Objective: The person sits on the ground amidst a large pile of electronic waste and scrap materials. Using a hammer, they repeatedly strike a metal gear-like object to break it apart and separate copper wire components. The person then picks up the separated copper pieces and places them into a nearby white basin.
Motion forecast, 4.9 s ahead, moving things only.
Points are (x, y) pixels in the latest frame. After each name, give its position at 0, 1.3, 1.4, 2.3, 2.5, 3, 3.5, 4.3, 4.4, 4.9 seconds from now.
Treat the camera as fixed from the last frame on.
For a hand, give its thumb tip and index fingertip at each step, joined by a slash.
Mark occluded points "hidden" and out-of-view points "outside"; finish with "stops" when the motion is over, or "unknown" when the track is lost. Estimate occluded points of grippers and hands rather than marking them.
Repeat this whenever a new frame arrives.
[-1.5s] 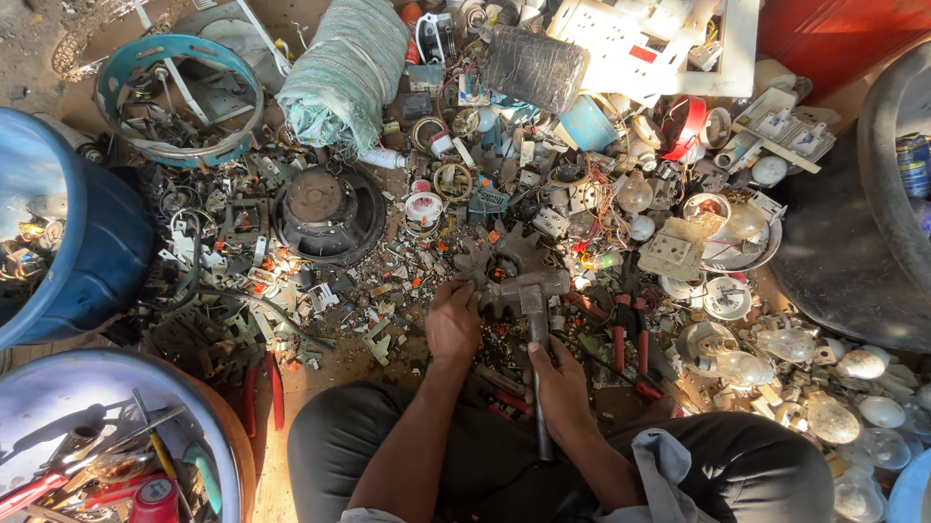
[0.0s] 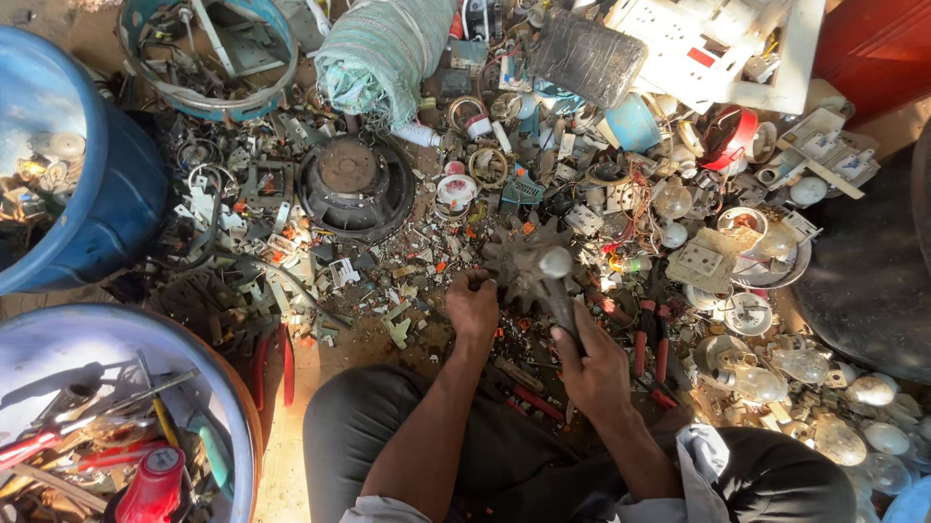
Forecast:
left hand: (488, 283)/(486, 274) (490, 298)/(493, 292) (490, 298)/(493, 293) (490, 298)/(489, 291) (491, 296)/(490, 296) (493, 312)/(495, 309) (496, 297)/(494, 301) (494, 308)/(490, 310) stops

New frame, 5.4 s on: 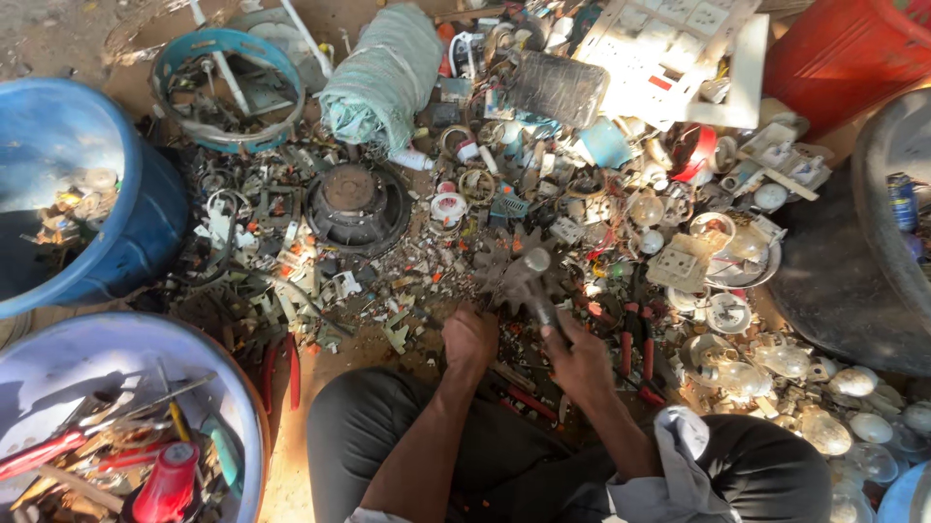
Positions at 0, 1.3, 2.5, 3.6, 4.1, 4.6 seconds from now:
left hand: (484, 314)/(477, 315) (500, 305)/(504, 314) (494, 304)/(493, 297) (493, 315)/(490, 320) (491, 317)/(488, 322) (487, 326)/(482, 327)

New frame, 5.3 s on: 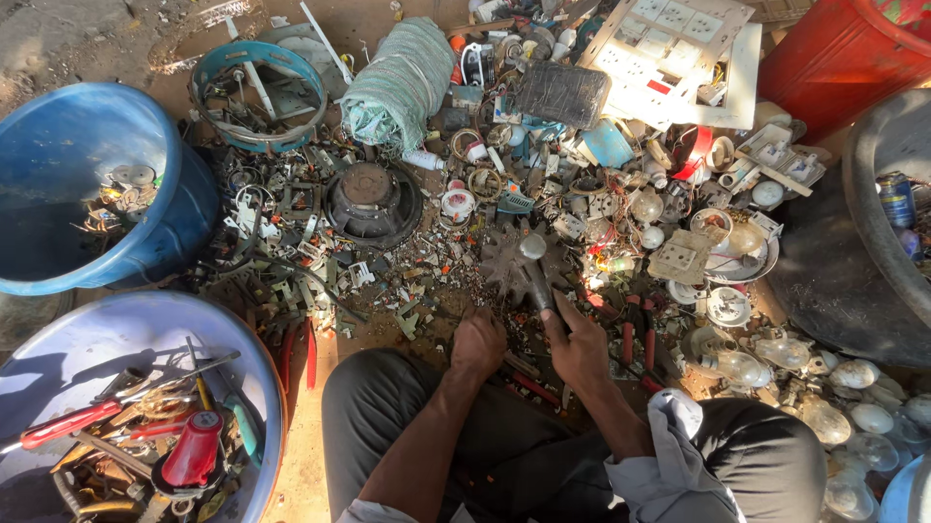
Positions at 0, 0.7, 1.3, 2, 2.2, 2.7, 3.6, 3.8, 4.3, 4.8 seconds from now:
metal hammer: (543, 295) (546, 298) (543, 299) (541, 294) (542, 300) (543, 300) (552, 310) (577, 314) (582, 322) (572, 296)
left hand: (492, 336)/(486, 342) (495, 344)/(491, 347) (487, 358)/(479, 358) (501, 352)/(480, 351) (504, 353)/(480, 345) (501, 355)/(480, 343) (496, 355)/(478, 343) (504, 327)/(495, 330) (515, 296)/(519, 314) (513, 300)/(517, 313)
right hand: (546, 317)/(556, 292) (550, 314)/(559, 294) (547, 315)/(558, 289) (545, 318)/(553, 294) (547, 314)/(557, 297) (548, 316)/(557, 292) (557, 313)/(560, 303) (575, 312)/(571, 309) (574, 331)/(572, 326) (573, 327)/(585, 285)

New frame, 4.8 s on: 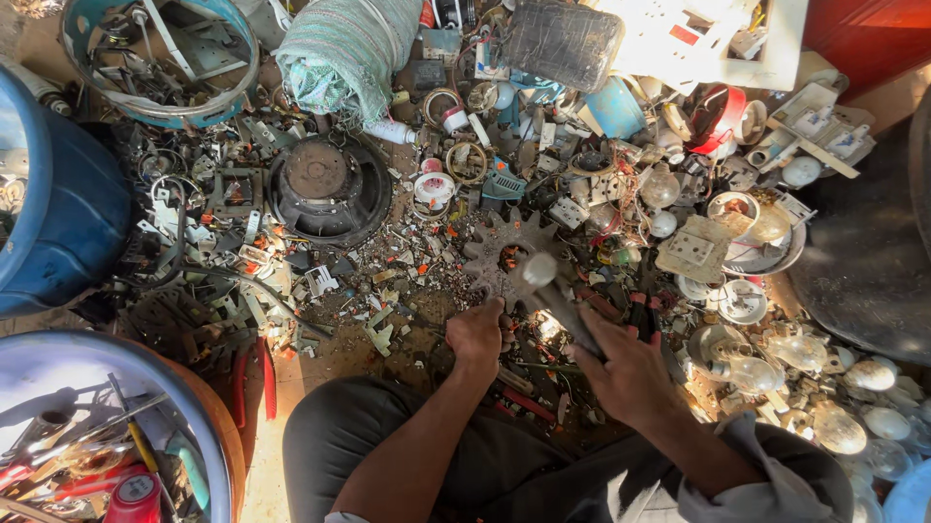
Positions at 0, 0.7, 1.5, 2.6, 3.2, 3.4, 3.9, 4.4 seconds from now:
metal hammer: (567, 315) (554, 321) (563, 304) (547, 304) (544, 301) (541, 305) (548, 299) (567, 294)
left hand: (499, 301)/(504, 316) (501, 302)/(509, 310) (488, 298)/(488, 292) (486, 302)/(484, 307) (480, 305)/(476, 311) (478, 309)/(469, 313) (478, 304)/(471, 308) (481, 293)/(475, 287)
right hand: (569, 351)/(583, 303) (559, 351)/(570, 306) (560, 338)/(580, 300) (549, 335)/(561, 294) (546, 333)/(559, 292) (546, 335)/(556, 294) (550, 331)/(555, 298) (562, 322)/(582, 288)

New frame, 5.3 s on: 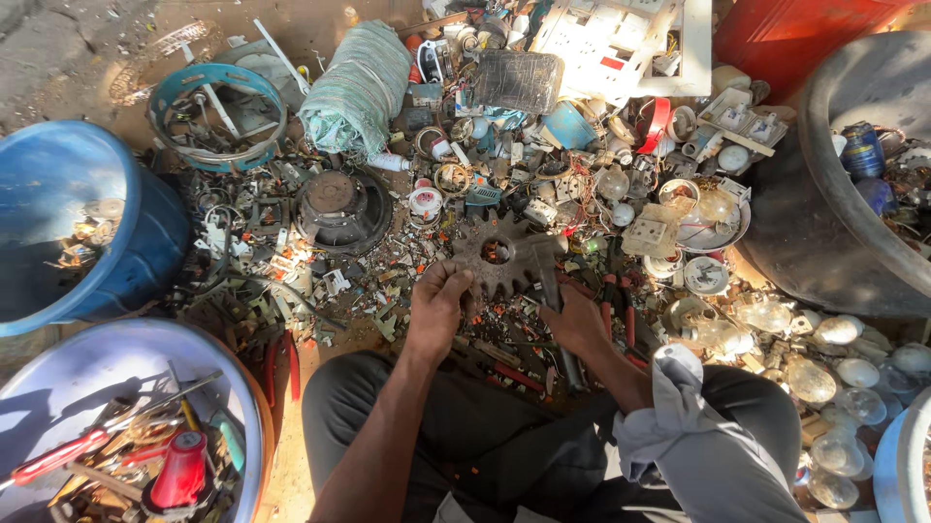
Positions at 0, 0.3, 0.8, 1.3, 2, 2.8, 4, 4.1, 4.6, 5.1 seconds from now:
metal hammer: (553, 298) (568, 308) (568, 308) (568, 308) (568, 308) (574, 284) (509, 273) (508, 274) (507, 275) (520, 272)
small metal scrap part: (470, 291) (506, 265) hidden hidden hidden hidden hidden hidden hidden hidden
left hand: (465, 271)/(470, 278) (499, 273)/(506, 279) (344, 282)/(348, 287) (556, 382)/(564, 368) (471, 262)/(482, 256) (466, 286)/(464, 280) (454, 293)/(452, 306) (452, 292)/(446, 304) (448, 292)/(446, 294) (443, 300)/(436, 315)
right hand: (538, 308)/(553, 302) (501, 334)/(510, 281) (523, 330)/(514, 325) (588, 317)/(585, 298) (539, 271)/(532, 245) (565, 299)/(582, 291) (506, 288)/(517, 296) (505, 289)/(518, 298) (507, 289)/(517, 291) (515, 286)/(523, 292)

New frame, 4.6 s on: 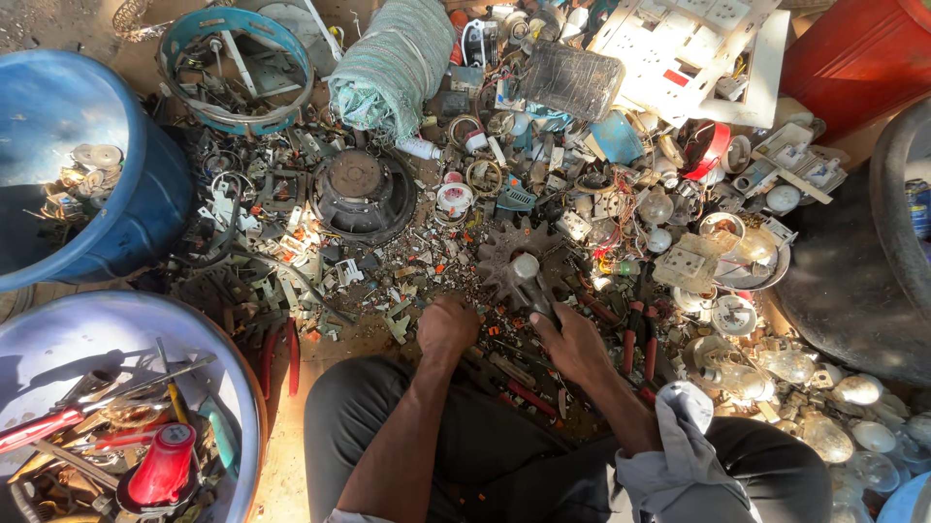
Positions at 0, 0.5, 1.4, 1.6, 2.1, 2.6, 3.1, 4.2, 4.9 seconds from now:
metal hammer: (541, 304) (555, 303) (543, 306) (553, 301) (547, 304) (542, 307) (556, 298) (552, 305) (580, 292)
left hand: (466, 306)/(462, 307) (458, 313)/(449, 327) (450, 323)/(443, 330) (445, 327)/(439, 334) (444, 337)/(434, 332) (440, 332)/(433, 332) (431, 331)/(425, 329) (432, 337)/(418, 325) (513, 284)/(509, 281)
right hand: (535, 315)/(543, 316) (544, 314)/(549, 319) (538, 316)/(546, 324) (543, 313)/(546, 319) (535, 315)/(542, 316) (534, 315)/(543, 320) (548, 308)/(549, 310) (539, 309)/(542, 318) (567, 299)/(559, 312)

